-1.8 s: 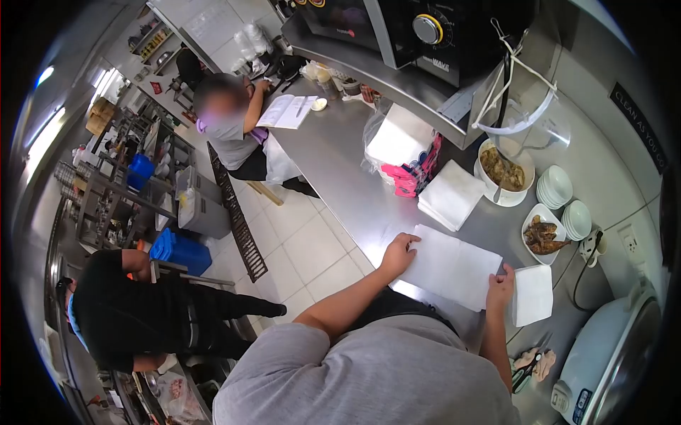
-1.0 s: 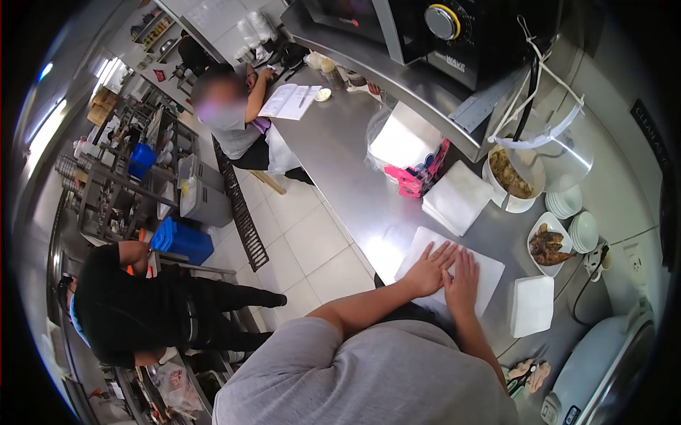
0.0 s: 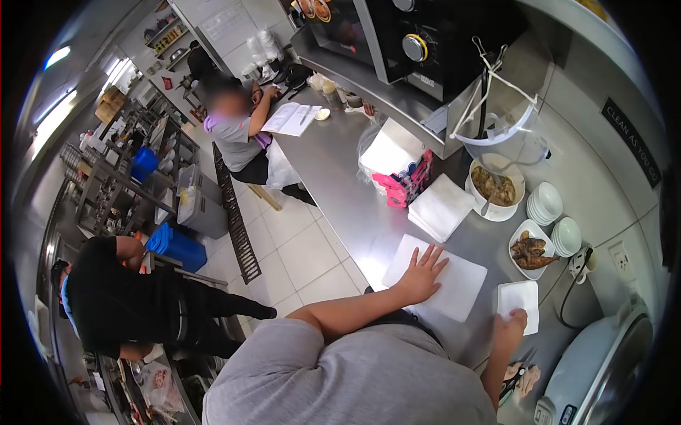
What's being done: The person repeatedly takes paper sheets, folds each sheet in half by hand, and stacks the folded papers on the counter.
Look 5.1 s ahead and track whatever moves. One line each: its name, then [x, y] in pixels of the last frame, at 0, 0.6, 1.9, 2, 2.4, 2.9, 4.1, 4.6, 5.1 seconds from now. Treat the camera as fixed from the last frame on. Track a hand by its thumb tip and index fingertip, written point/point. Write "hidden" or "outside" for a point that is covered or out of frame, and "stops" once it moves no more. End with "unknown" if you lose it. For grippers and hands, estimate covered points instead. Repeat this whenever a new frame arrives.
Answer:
white paper napkin: [518, 304] [517, 305] [470, 292] [466, 290] [468, 289] [459, 280] [436, 276] stops
left hand: [438, 286]/[446, 259] [435, 294]/[443, 268] [473, 299]/[469, 269] [471, 301]/[466, 271] [463, 302]/[464, 277] [443, 292]/[441, 286] [388, 280]/[383, 277] [425, 276]/[432, 251] [429, 280]/[431, 247]
right hand: [502, 319]/[512, 315] [507, 318]/[508, 317] [482, 287]/[478, 288] [476, 288]/[471, 288] [482, 285]/[477, 282] [457, 297]/[470, 278] [467, 311]/[476, 297] [418, 268]/[428, 248] [427, 277]/[446, 254]

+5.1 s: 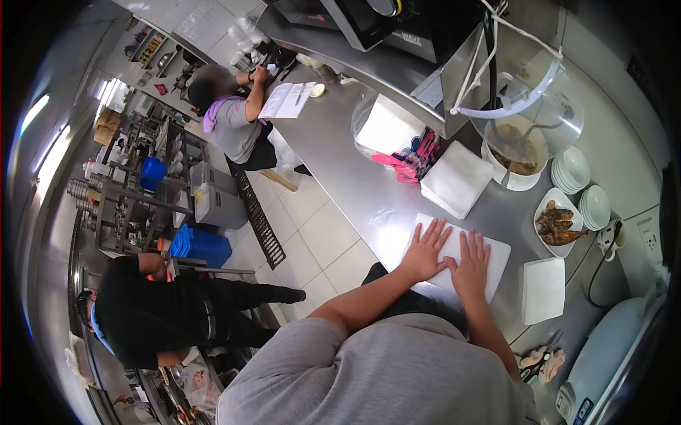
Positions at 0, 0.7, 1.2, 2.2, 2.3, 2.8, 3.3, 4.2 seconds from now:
white paper napkin: [544, 290] [544, 290] [544, 290] [544, 285] [544, 285] [494, 257] [482, 261] [463, 270]
left hand: [449, 262]/[449, 227] [477, 277]/[480, 241] [453, 261]/[451, 225] [453, 259]/[450, 225] [452, 260]/[449, 226] [491, 278]/[490, 237] [486, 305]/[479, 239] [454, 253]/[463, 251]
right hand: [447, 259]/[465, 233] [463, 260]/[478, 236] [507, 267]/[528, 246] [539, 294]/[540, 291] [541, 294]/[542, 293] [504, 254]/[498, 254] [488, 258]/[478, 261] [477, 266]/[471, 262]

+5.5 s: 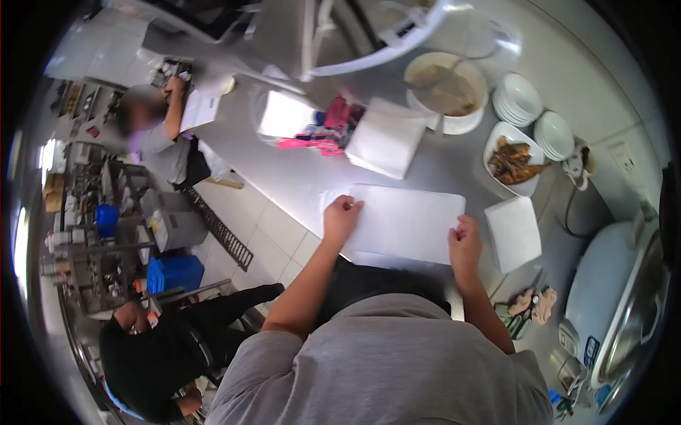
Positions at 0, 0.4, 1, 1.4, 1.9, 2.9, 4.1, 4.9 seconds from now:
black-handled scissors: [527, 312] [527, 312] [527, 312] [527, 312] [527, 312] [527, 312] [532, 323] [419, 368]
left hand: [360, 204]/[352, 205] [366, 208]/[359, 187] [390, 219]/[383, 191] [396, 229]/[383, 198] [405, 235]/[394, 205] [382, 244]/[378, 214] [377, 301]/[377, 283] [411, 364]/[430, 342]
right hand: [453, 230]/[460, 220] [434, 228]/[446, 206] [393, 224]/[403, 194] [421, 231]/[438, 207] [412, 246]/[427, 221] [388, 255]/[410, 234] [526, 332]/[544, 324] [398, 395]/[434, 350]

